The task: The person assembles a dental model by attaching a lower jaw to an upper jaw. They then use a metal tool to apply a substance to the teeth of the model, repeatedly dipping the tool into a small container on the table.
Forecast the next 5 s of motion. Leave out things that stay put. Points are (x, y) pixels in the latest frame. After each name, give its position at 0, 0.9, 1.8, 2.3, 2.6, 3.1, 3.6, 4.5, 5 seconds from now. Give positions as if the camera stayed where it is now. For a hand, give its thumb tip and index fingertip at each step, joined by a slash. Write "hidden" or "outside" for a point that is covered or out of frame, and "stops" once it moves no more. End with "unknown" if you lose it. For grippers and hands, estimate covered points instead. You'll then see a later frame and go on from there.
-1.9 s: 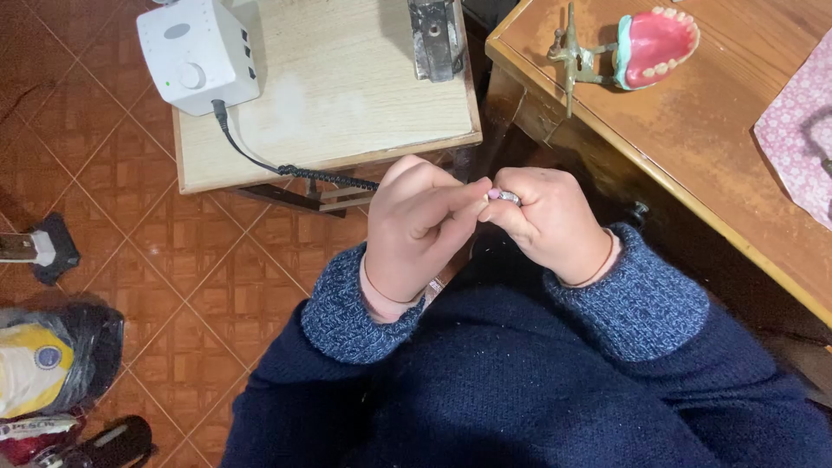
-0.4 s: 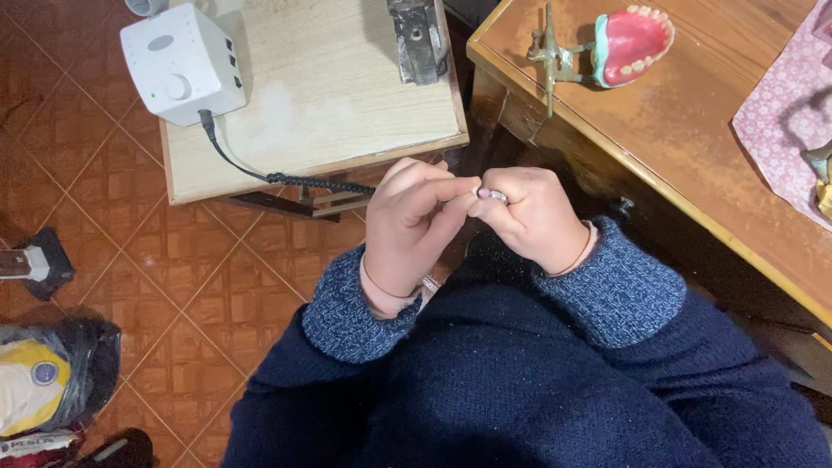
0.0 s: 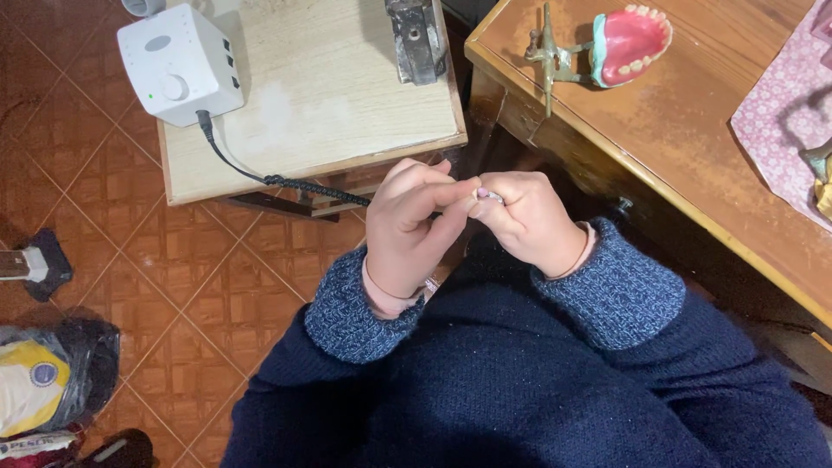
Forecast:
small artificial tooth: (474, 194) (473, 194) (483, 191) (482, 191) (480, 193) (481, 193) (483, 195) (491, 192) (478, 188)
right hand: (468, 198)/(456, 196) (469, 200)/(483, 208) (478, 197)/(467, 210) (475, 198)/(466, 203) (476, 198)/(474, 202) (476, 199)/(498, 203) (477, 200)/(496, 204) (477, 194)/(490, 203) (477, 191)/(494, 197)

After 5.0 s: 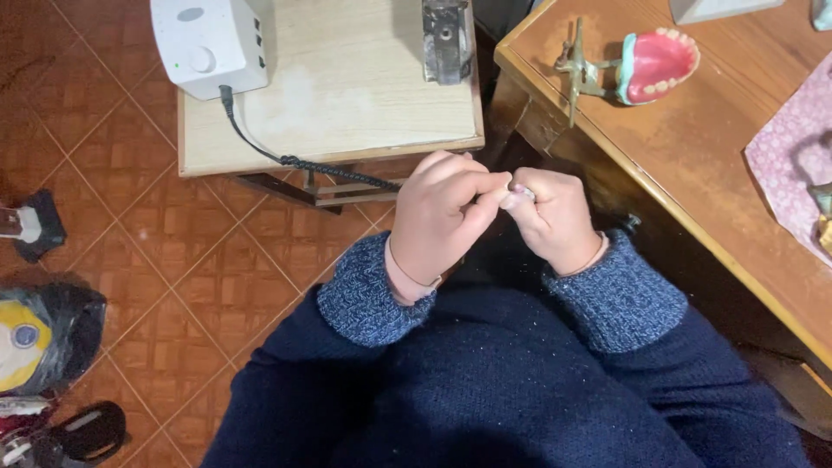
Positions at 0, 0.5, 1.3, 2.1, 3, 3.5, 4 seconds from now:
dental rotary handpiece: (525, 194) (526, 198) (535, 199) (479, 187) (469, 136) (316, 90) (297, 63)
left hand: (499, 189)/(500, 182) (508, 196)/(507, 185) (491, 191)/(492, 178) (447, 185)/(441, 177) (326, 99)/(329, 97) (351, 148)/(348, 151) (313, 109)/(306, 106)
right hand: (501, 191)/(516, 198) (502, 195)/(487, 197) (503, 184)/(502, 195) (470, 190)/(468, 196) (454, 124)/(466, 137) (387, 154)/(406, 78) (589, 312)/(591, 265)

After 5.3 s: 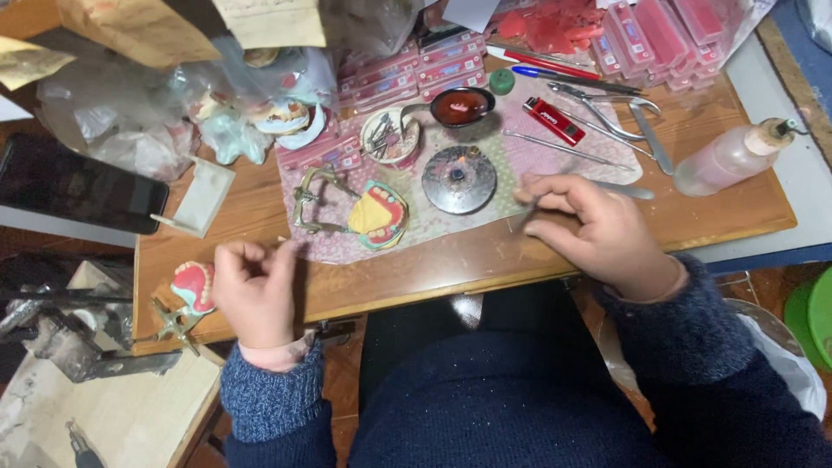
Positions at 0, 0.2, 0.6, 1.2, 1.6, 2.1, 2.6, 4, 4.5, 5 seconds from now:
metal wax spatula: (539, 202) (525, 185) (558, 132) (531, 100) (511, 107) (532, 122) (525, 162) (398, 258) (397, 257) (505, 190)
yellow lower jaw model on brass frame: (360, 212) (361, 212) (371, 215) (374, 225) (379, 226) (372, 215) (370, 212) (375, 224) (373, 224) (366, 224)
left hand: (284, 248)/(264, 261) (341, 240)/(296, 190) (346, 239)/(315, 205) (369, 254)/(326, 195) (379, 253)/(334, 198) (361, 243)/(306, 202) (349, 243)/(299, 215) (335, 257)/(299, 225) (329, 260)/(297, 223) (343, 258)/(294, 227)
right hand: (531, 222)/(532, 192) (523, 179)/(508, 173) (597, 114)/(579, 121) (557, 86)/(545, 94) (535, 98)/(522, 103) (579, 111)/(563, 126) (573, 145)/(554, 158) (467, 275)/(451, 274) (460, 277)/(454, 272) (556, 183)/(537, 187)

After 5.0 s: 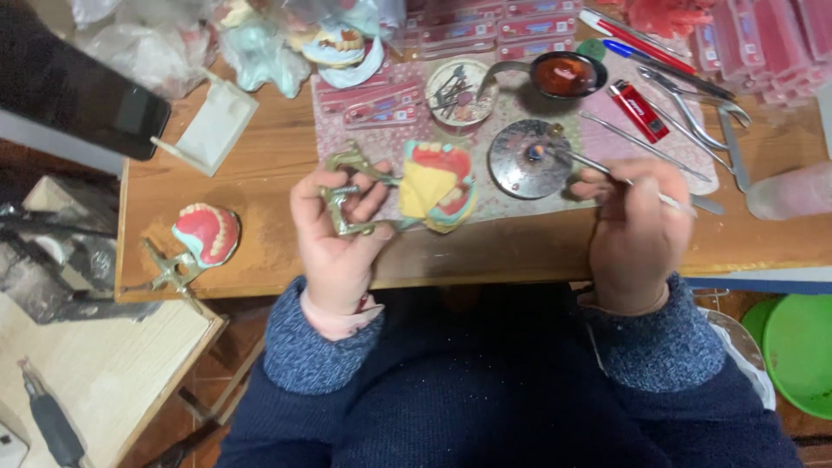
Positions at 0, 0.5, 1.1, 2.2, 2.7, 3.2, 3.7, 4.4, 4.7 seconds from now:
metal wax spatula: (618, 177) (632, 168) (670, 127) (638, 142) (640, 141) (709, 92) (661, 129) (667, 122) (713, 87)
left hand: (390, 225)/(337, 179) (403, 229)/(370, 174) (392, 214)/(364, 165) stops
right hand: (651, 177)/(623, 178) (665, 164)/(635, 161) (730, 128)/(687, 139) (675, 128)/(645, 138) (681, 126)/(651, 137) (727, 94)/(708, 95) (694, 123)/(668, 137) (705, 114)/(678, 130) (741, 90)/(718, 91)

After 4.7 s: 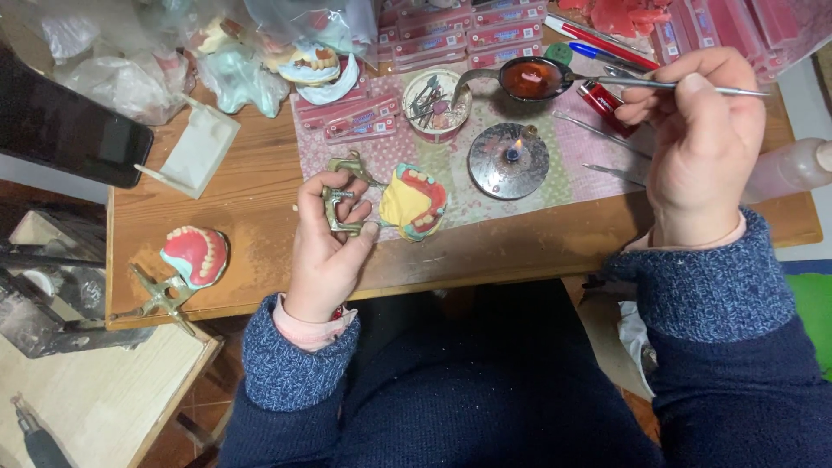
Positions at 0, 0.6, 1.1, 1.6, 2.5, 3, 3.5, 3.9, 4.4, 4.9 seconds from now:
small artificial tooth: (295, 208) (295, 208) (295, 208) hidden hidden hidden (423, 254) (486, 188) (441, 217) (439, 216)
metal wax spatula: (666, 86) (684, 95) (592, 197) (593, 182) stops
yellow lower jaw model on brass frame: (393, 202) (392, 200) (400, 191) (400, 191) (400, 191) (400, 191) (400, 191) (400, 191) (406, 196) (408, 195)
left hand: (373, 227)/(345, 179) (372, 223)/(338, 166) (293, 238)/(235, 183) (293, 213)/(290, 212) (299, 212)/(293, 218) (405, 262)/(401, 254) (429, 256)/(422, 254) (412, 239)/(374, 223) (414, 248)/(406, 219) (415, 243)/(407, 220)
right hand: (695, 86)/(674, 89) (709, 102)/(692, 84) (597, 194)/(595, 194) (621, 225)/(612, 220) (747, 277)/(785, 240) (490, 281)/(492, 263) (434, 267)/(425, 251) (487, 190)/(492, 179) (442, 225)/(446, 211) (439, 221)/(440, 210)

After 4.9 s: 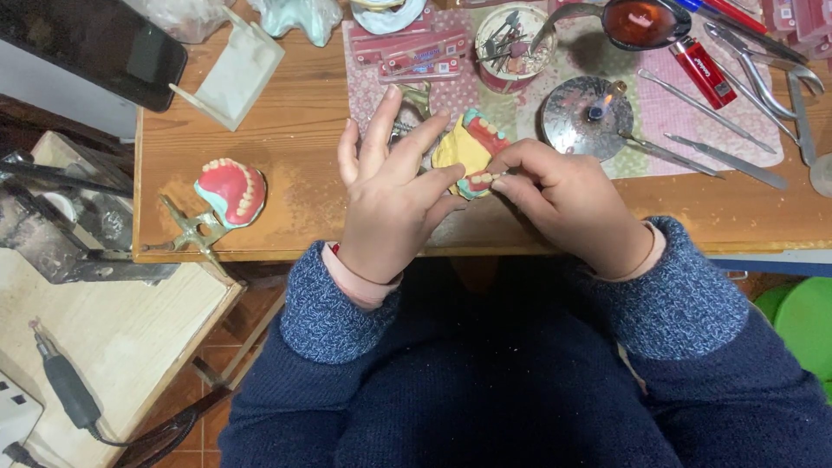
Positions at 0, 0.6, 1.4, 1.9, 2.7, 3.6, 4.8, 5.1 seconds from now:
yellow lower jaw model on brass frame: (456, 152) (454, 153) (454, 153) (455, 153) (453, 153) (450, 150) (473, 196) (468, 202)
red upper jaw model on brass hinge: (222, 199) (222, 199) (222, 199) (222, 199) (222, 199) (222, 199) (250, 192) (233, 163)
left hand: (462, 204)/(459, 178) (459, 205)/(457, 179) (458, 206)/(456, 181) (457, 205)/(457, 181) (459, 203)/(455, 180) (454, 208)/(443, 182) (265, 229)/(245, 156) (280, 179)/(232, 133)
right hand: (493, 183)/(495, 171) (496, 185)/(494, 174) (490, 186)/(490, 181) (493, 188)/(492, 183) (489, 190)/(492, 180) (506, 199)/(517, 126) (486, 148)/(484, 158) (494, 132)/(484, 152)

